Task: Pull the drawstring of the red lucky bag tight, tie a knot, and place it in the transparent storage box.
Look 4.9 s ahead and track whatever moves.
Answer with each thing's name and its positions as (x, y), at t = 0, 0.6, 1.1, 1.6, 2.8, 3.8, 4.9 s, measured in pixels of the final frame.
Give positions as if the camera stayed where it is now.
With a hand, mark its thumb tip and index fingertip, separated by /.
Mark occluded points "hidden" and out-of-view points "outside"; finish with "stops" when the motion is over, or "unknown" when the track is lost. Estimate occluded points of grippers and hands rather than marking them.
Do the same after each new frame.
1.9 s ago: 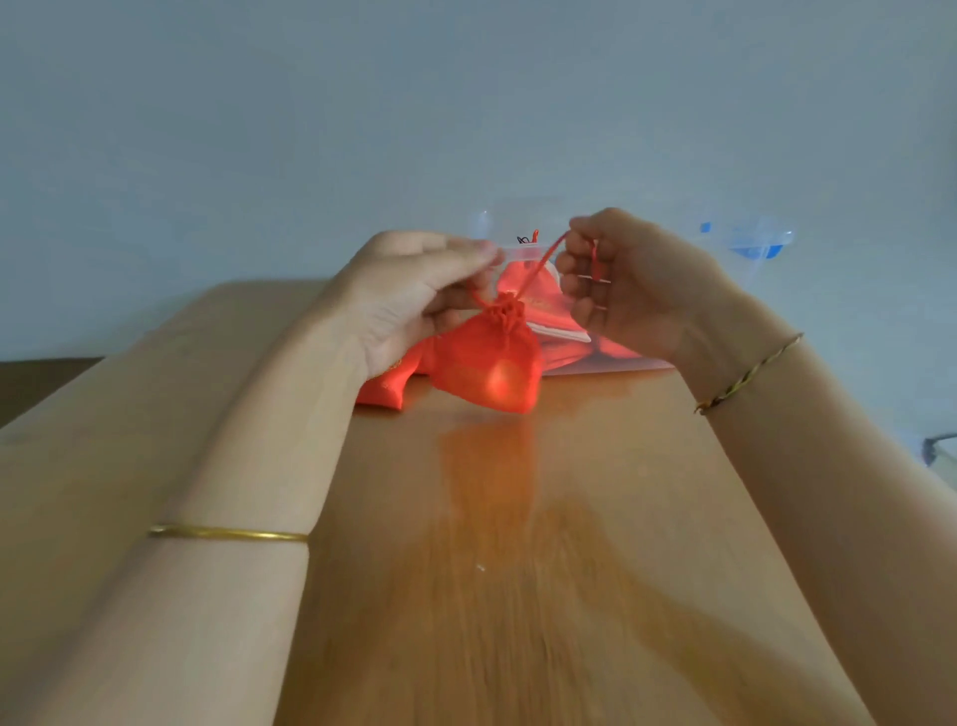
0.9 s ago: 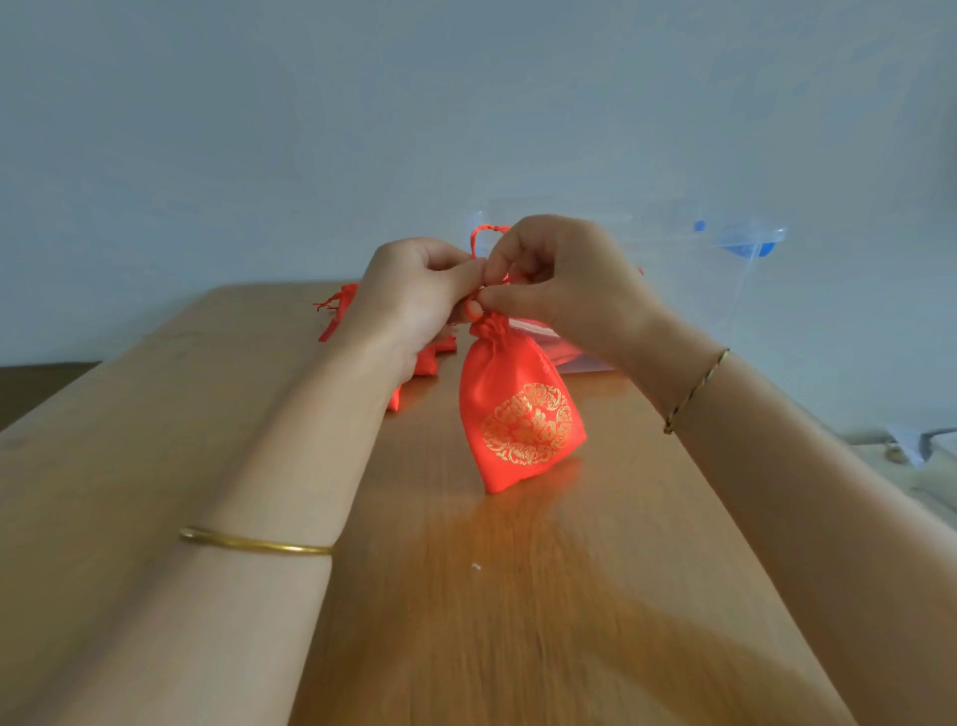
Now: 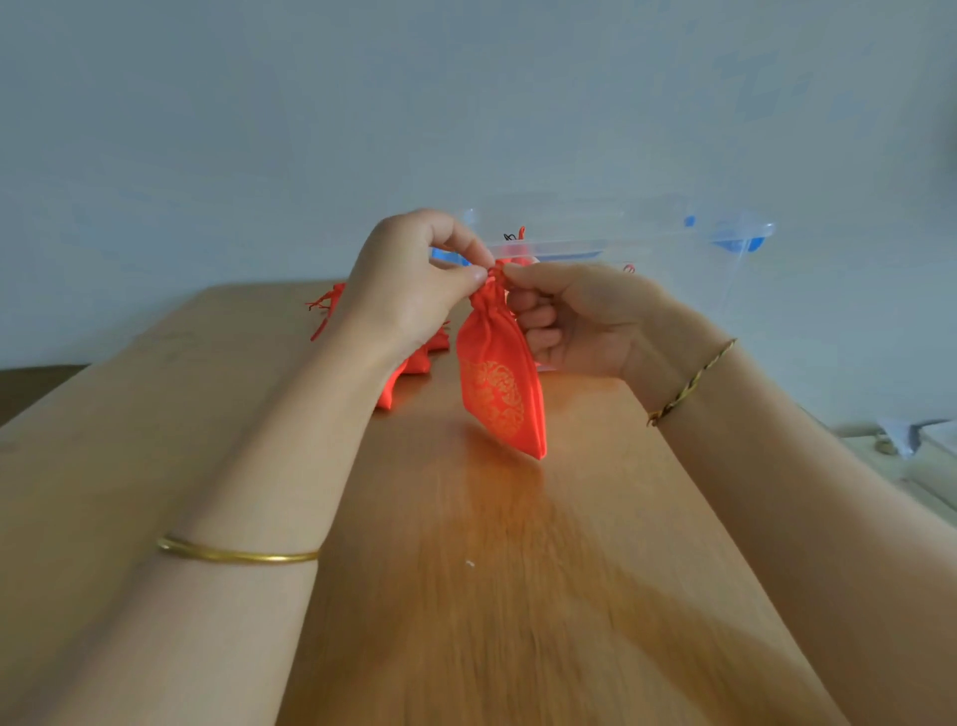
red drawstring lucky bag: (501, 374) (491, 363) (510, 338) (583, 180) (579, 282) stops
red drawstring lucky bag: (387, 395) (387, 395) (387, 395) (388, 372) (495, 394) (481, 357) (487, 356)
left hand: (482, 274)/(492, 265) (439, 250)/(442, 252) (427, 246)/(443, 260) (402, 325)/(385, 317) (458, 326)/(438, 297) (422, 309)/(434, 305) (416, 174)/(420, 215)
right hand: (497, 277)/(520, 278) (521, 289)/(541, 298) (501, 334)/(518, 303) (585, 183)/(603, 172) (521, 352)/(508, 327) (566, 295)/(555, 313) (572, 182)/(560, 233)

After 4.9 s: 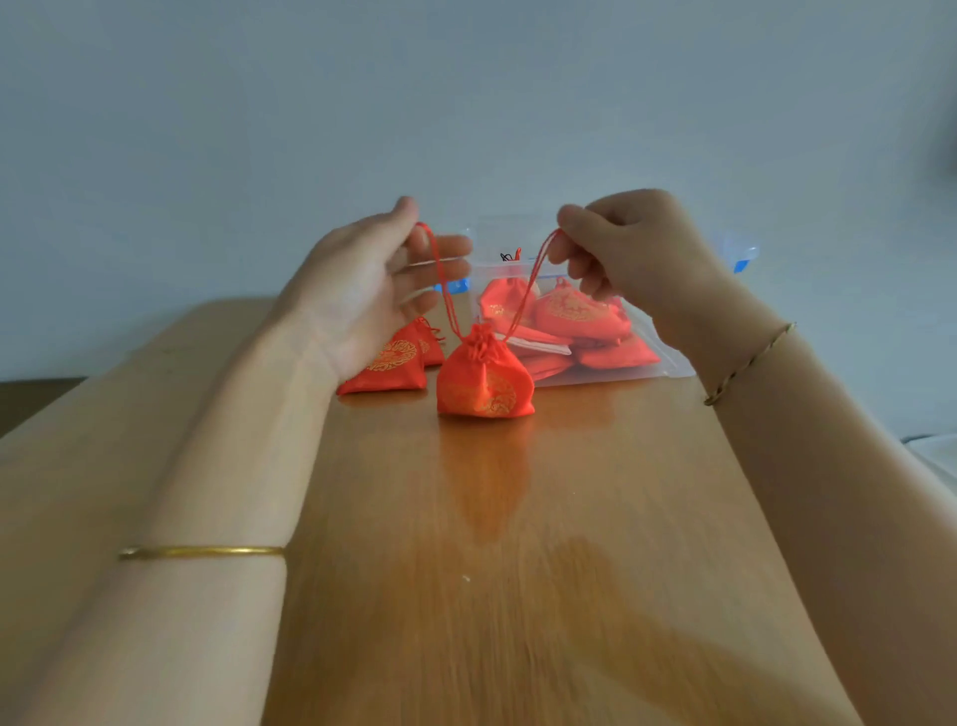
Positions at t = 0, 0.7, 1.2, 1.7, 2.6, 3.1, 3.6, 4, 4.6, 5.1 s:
red drawstring lucky bag: (484, 379) (489, 396) (483, 397) (466, 429) (479, 389) (482, 386) (478, 387) (476, 399) stops
left hand: (416, 201)/(419, 240) (506, 246)/(514, 256) (485, 246)/(498, 238) (478, 252)/(511, 221) (428, 240)/(454, 249) (417, 264)/(441, 263) (411, 232)/(430, 262) (478, 269)/(479, 283) (503, 271)/(497, 287) (471, 258)/(478, 267)
right hand: (564, 209)/(553, 258) (528, 214)/(515, 274) (496, 286)/(517, 322) (481, 283)/(464, 293) (527, 240)/(535, 270) (543, 249)/(546, 268) (544, 264)/(546, 280) (503, 220)/(502, 251) (526, 201)/(496, 241) (503, 285)/(498, 271)

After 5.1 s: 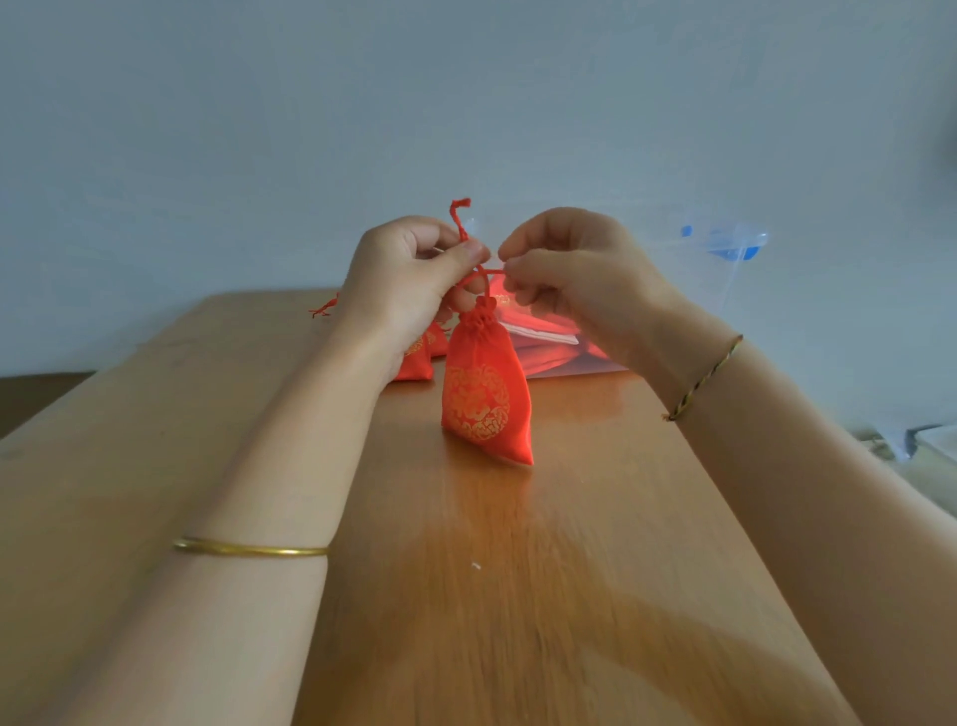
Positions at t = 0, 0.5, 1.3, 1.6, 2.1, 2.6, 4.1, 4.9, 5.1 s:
red drawstring lucky bag: (484, 389) (474, 383) (497, 385) (506, 383) (475, 367) (514, 280) (547, 302) stops
red drawstring lucky bag: (416, 362) (416, 362) (416, 362) (416, 362) (416, 362) (416, 362) (476, 420) (475, 387) (478, 389)
left hand: (479, 246)/(485, 255) (471, 255)/(476, 256) (510, 280)/(506, 265) (486, 272)/(490, 274) (440, 271)/(442, 289) (435, 198)/(449, 191) (439, 372)/(425, 392) (453, 324)/(460, 312) (424, 335)/(433, 338)
right hand: (511, 273)/(506, 258) (469, 290)/(472, 277) (501, 288)/(527, 286) (506, 286)/(509, 291) (490, 304)/(501, 307) (565, 282)/(558, 280) (492, 402)/(490, 388) (528, 315)/(531, 323) (537, 318)/(537, 327)

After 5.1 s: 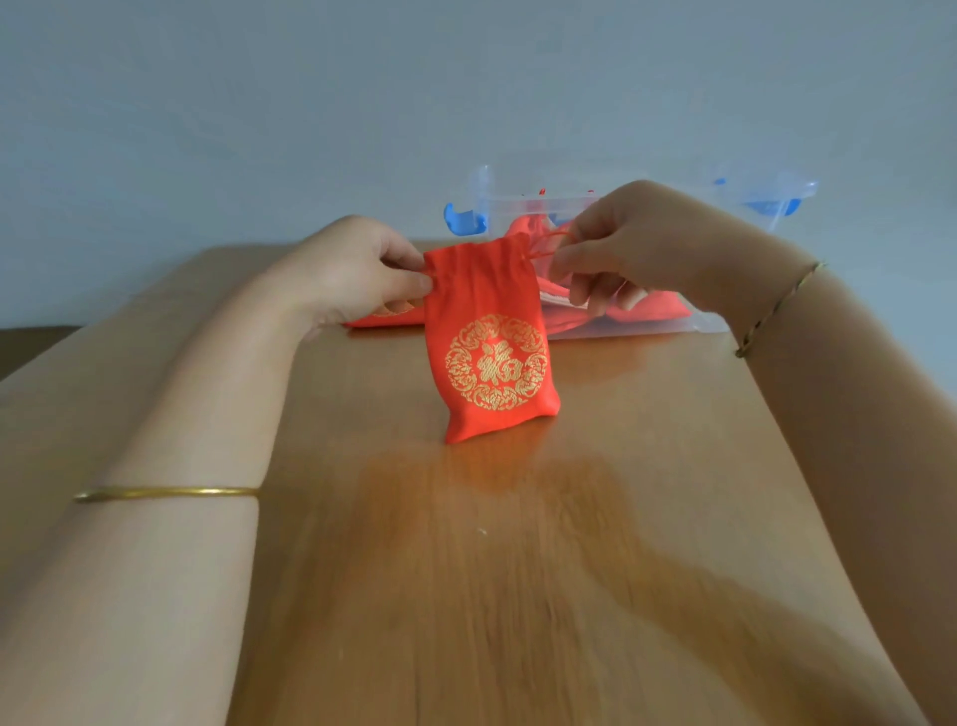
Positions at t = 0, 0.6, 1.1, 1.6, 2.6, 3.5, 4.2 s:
red drawstring lucky bag: (490, 343) (488, 342) (489, 293) (469, 340) (478, 344) (496, 330) (485, 358)
left hand: (432, 287)/(441, 290) (398, 229)/(397, 255) (373, 208)/(371, 264) (385, 98)/(401, 150) (489, 180)/(502, 163) (470, 165)/(494, 169) (498, 226)/(494, 237)
right hand: (555, 271)/(555, 281) (572, 240)/(587, 264) (592, 210)/(615, 209) (569, 118)/(568, 147) (504, 221)/(520, 247) (527, 163)/(531, 194) (531, 147)/(533, 177)

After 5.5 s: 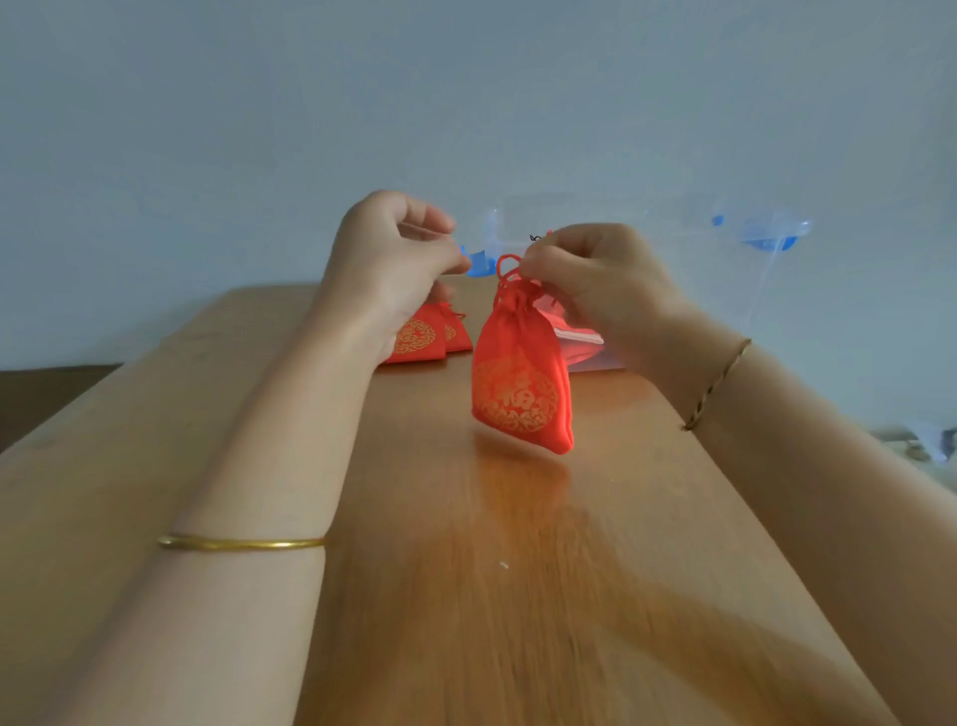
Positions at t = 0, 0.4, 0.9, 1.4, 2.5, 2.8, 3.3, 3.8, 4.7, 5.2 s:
red drawstring lucky bag: (520, 373) (522, 381) (484, 378) (514, 316) (565, 274) stops
red drawstring lucky bag: (417, 338) (417, 338) (417, 338) (417, 338) (476, 435) (482, 449) (511, 429) (505, 427) (544, 408) (553, 396)
left hand: (457, 251)/(456, 227) (526, 266)/(521, 259) (461, 266)/(467, 275) (426, 257)/(443, 265) (463, 393)/(465, 385) (444, 399)/(438, 390) (486, 347)/(480, 336) (477, 341)/(471, 336) (444, 344)/(451, 349) (406, 319)/(407, 347)
right hand: (524, 266)/(531, 284) (521, 264)/(542, 278) (541, 305)/(554, 314) (531, 299)/(532, 308) (504, 448)/(510, 437) (516, 422)/(509, 424) (556, 344)/(557, 365) (571, 343)/(569, 339) (586, 291)/(578, 314) (658, 312)/(649, 323)

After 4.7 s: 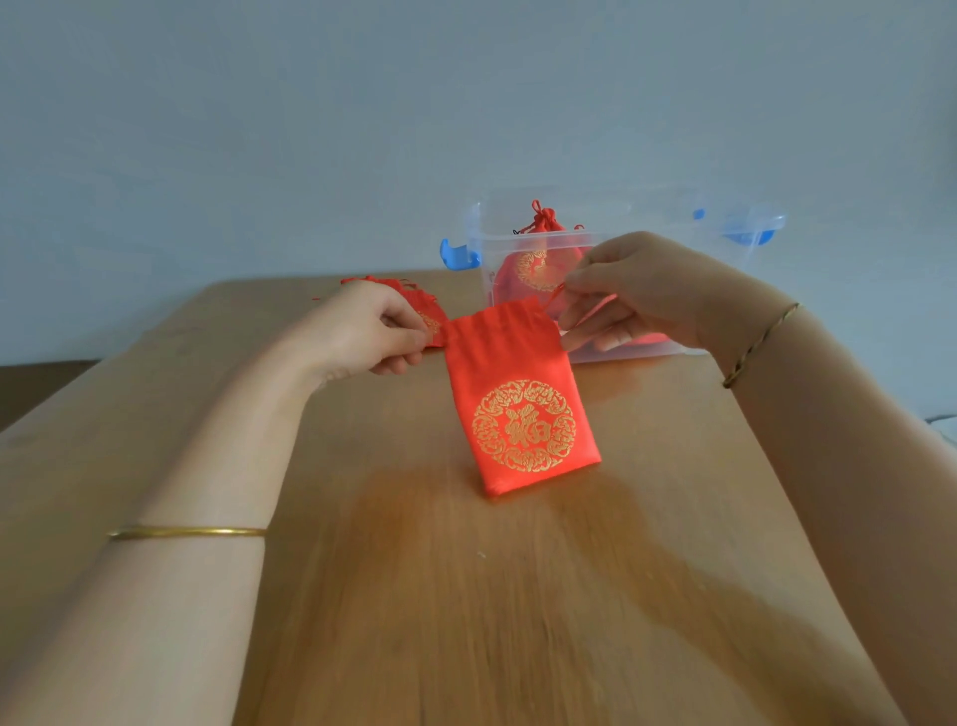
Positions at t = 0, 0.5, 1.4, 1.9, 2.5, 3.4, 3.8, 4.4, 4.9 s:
red drawstring lucky bag: (519, 400) (528, 389) (493, 398) (491, 386) (499, 413) (476, 372) (451, 392) (466, 391) (484, 346)
left hand: (425, 338)/(432, 342) (387, 312)/(388, 341) (511, 246)/(507, 260) (478, 216)/(489, 212) (495, 238)/(524, 188) (424, 250)/(428, 253) (495, 276)/(489, 284) (471, 258)/(468, 263) (465, 265)/(466, 268)
right hand: (565, 284)/(557, 307) (636, 305)/(627, 316) (511, 200)/(508, 222) (501, 247)/(520, 275) (493, 258)/(475, 272) (568, 326)/(569, 351) (510, 227)/(516, 259) (464, 293)/(490, 273) (462, 292)/(465, 283)

